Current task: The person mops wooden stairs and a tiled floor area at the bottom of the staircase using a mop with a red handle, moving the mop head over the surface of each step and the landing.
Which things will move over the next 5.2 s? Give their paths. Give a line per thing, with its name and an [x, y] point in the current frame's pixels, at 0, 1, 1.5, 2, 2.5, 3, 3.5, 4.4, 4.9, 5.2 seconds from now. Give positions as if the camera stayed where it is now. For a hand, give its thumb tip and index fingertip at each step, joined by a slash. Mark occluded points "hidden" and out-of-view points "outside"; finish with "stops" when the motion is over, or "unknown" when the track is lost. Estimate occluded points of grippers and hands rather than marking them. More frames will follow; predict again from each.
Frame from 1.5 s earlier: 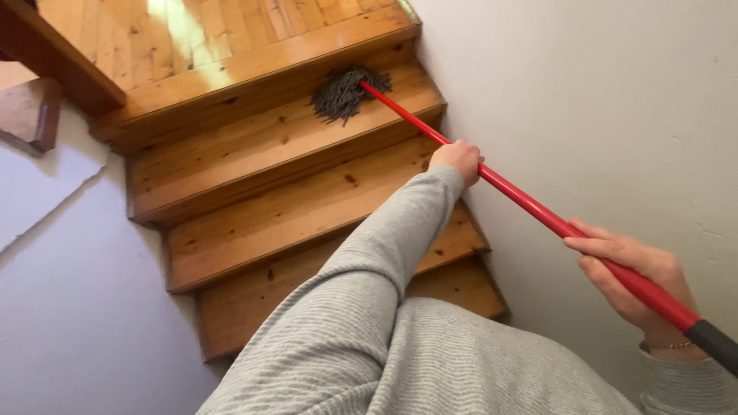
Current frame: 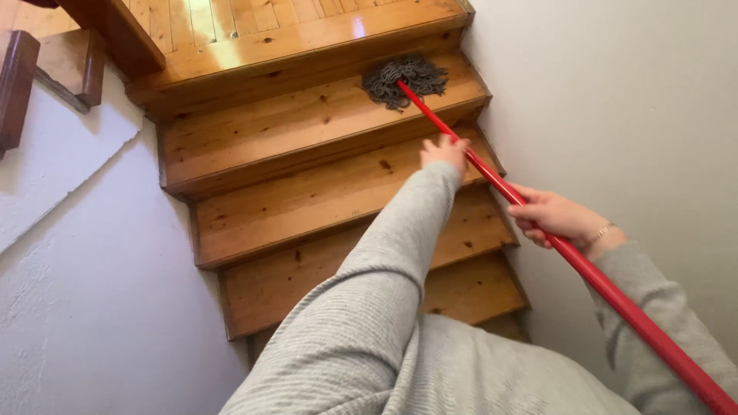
red-handled string mop: [489, 174] [297, 187] [402, 203] [527, 174] [576, 186] [510, 212] [397, 194] [569, 191] [551, 225] [507, 231]
left hand: [464, 166]/[468, 143] [270, 177]/[273, 169] [371, 187]/[367, 182] [484, 142]/[478, 135] [542, 175]/[543, 166] [478, 186]/[471, 184] [382, 185]/[378, 172] [548, 176]/[549, 170] [525, 215]/[530, 210] [486, 229]/[488, 223]
right hand: [508, 212]/[500, 183] [303, 200]/[302, 189] [434, 230]/[419, 214] [561, 190]/[543, 168] [636, 227]/[616, 200] [560, 257]/[537, 224] [409, 213]/[393, 187] [596, 213]/[583, 184] [575, 255]/[565, 223] [533, 266]/[517, 233]

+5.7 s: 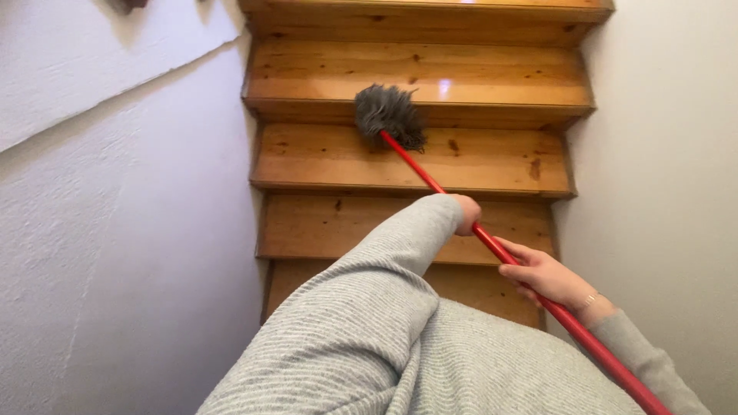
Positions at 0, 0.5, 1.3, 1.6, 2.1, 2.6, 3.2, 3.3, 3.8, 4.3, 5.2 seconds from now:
red-handled string mop: [487, 240] [389, 190] [393, 238] [437, 243] [492, 259] [566, 274] [632, 334] [631, 349] [598, 329] [478, 282] [436, 267]
left hand: [471, 233]/[472, 229] [372, 184]/[375, 183] [379, 220]/[373, 220] [421, 227]/[415, 222] [473, 235]/[468, 232] [542, 238]/[540, 241] [610, 294]/[611, 297] [611, 307]/[613, 310] [579, 291]/[577, 292] [460, 249]/[459, 247] [418, 251]/[417, 239]
right hand: [501, 271]/[490, 237] [398, 206]/[390, 187] [414, 264]/[398, 237] [458, 272]/[447, 242] [527, 295]/[507, 256] [594, 312]/[580, 272] [650, 374]/[648, 337] [649, 391]/[648, 352] [615, 379]/[607, 335] [486, 321]/[479, 285] [450, 303]/[442, 272]

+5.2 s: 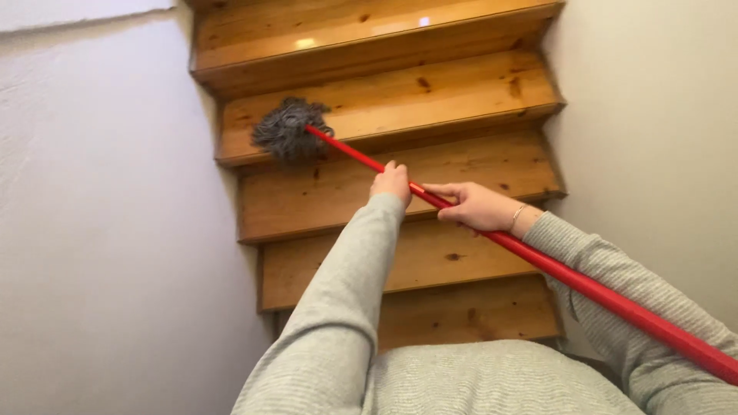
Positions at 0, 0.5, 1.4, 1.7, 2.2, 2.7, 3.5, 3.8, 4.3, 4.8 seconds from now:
red-handled string mop: [424, 194] [557, 154] [626, 231] [562, 243] [484, 239] [439, 225] [378, 227] [448, 224] [631, 253] outside
left hand: [404, 189]/[402, 177] [541, 189]/[545, 145] [574, 229]/[608, 207] [530, 227]/[541, 220] [460, 225]/[471, 219] [427, 215]/[431, 211] [360, 204]/[344, 204] [404, 191]/[408, 201] [592, 222]/[568, 216] [698, 279]/[668, 259]
right hand: [440, 216]/[427, 189] [570, 171]/[557, 144] [647, 262]/[635, 232] [584, 275]/[571, 238] [500, 258]/[486, 236] [525, 294]/[516, 288] [535, 317]/[536, 330] [663, 357]/[656, 367] outside outside

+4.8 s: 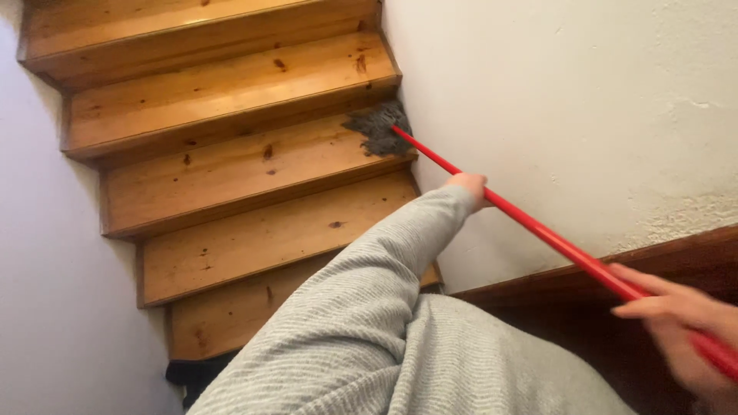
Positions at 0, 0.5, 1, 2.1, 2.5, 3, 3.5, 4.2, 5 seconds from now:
red-handled string mop: [503, 204] [429, 201] [267, 204] [395, 216] [436, 211] [296, 214] [257, 221] [464, 231] [548, 298]
left hand: [497, 206]/[480, 194] [414, 195]/[414, 194] [260, 199]/[263, 197] [375, 209]/[375, 208] [413, 195]/[417, 196] [280, 200]/[282, 196] [251, 202]/[242, 206] [451, 201]/[443, 199] [522, 272]/[517, 270]
right hand: [649, 306]/[614, 316] [621, 288]/[587, 280] [353, 235]/[340, 236] [554, 257]/[529, 280] [589, 302]/[555, 295] [367, 263]/[355, 261] [306, 273]/[296, 267] [519, 344]/[508, 320] outside

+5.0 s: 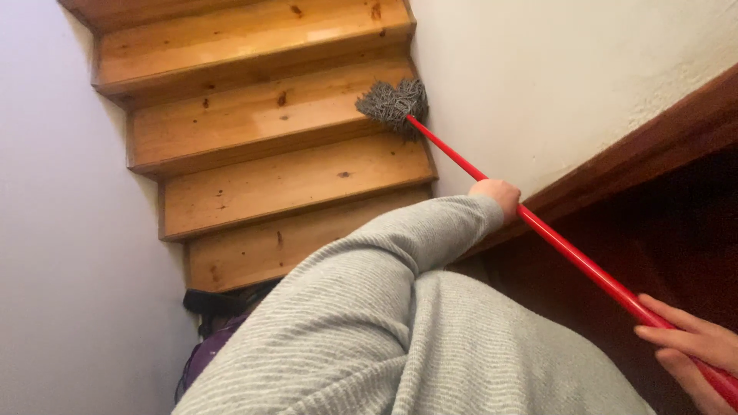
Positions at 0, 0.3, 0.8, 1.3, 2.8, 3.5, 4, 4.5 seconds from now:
red-handled string mop: [533, 220] [512, 239] [478, 214] [422, 204] [299, 201] [253, 203] [378, 203] [432, 191]
left hand: [514, 206]/[510, 206] [495, 228]/[491, 229] [462, 200]/[466, 204] [415, 204]/[413, 199] [295, 198]/[299, 203] [257, 199]/[257, 211] [376, 196]/[369, 207] [415, 195]/[417, 198]
right hand: [662, 352]/[637, 330] [613, 344]/[593, 324] [546, 313]/[532, 300] [496, 277]/[483, 274] [352, 229]/[336, 226] [293, 197]/[286, 206] [478, 207]/[461, 226] [583, 208]/[550, 214]

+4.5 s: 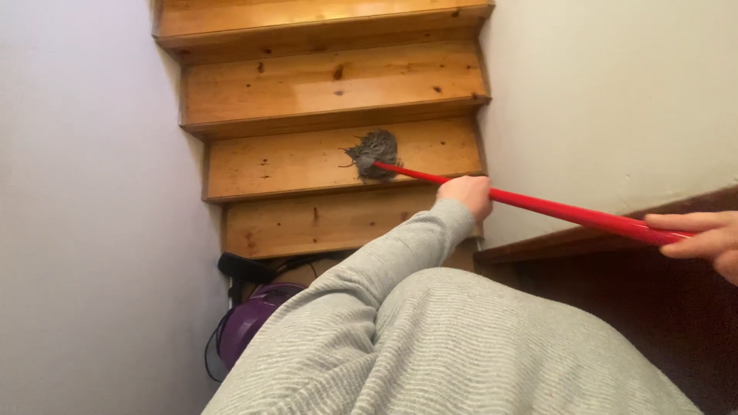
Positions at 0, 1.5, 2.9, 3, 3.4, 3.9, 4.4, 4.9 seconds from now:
red-handled string mop: [507, 197] [570, 236] [365, 235] [353, 235] [319, 243] [404, 255] [536, 278] [598, 307]
left hand: [480, 197]/[481, 200] [549, 218]/[540, 216] [366, 223]/[360, 229] [353, 222]/[348, 230] [318, 234]/[315, 238] [390, 244]/[387, 248] [517, 263]/[506, 265] [567, 297]/[568, 298]
right hand: [700, 245]/[652, 244] [672, 343]/[658, 320] [465, 282]/[448, 284] [444, 278]/[429, 282] [365, 268]/[353, 266] [484, 311]/[466, 298] [665, 383]/[641, 358] outside

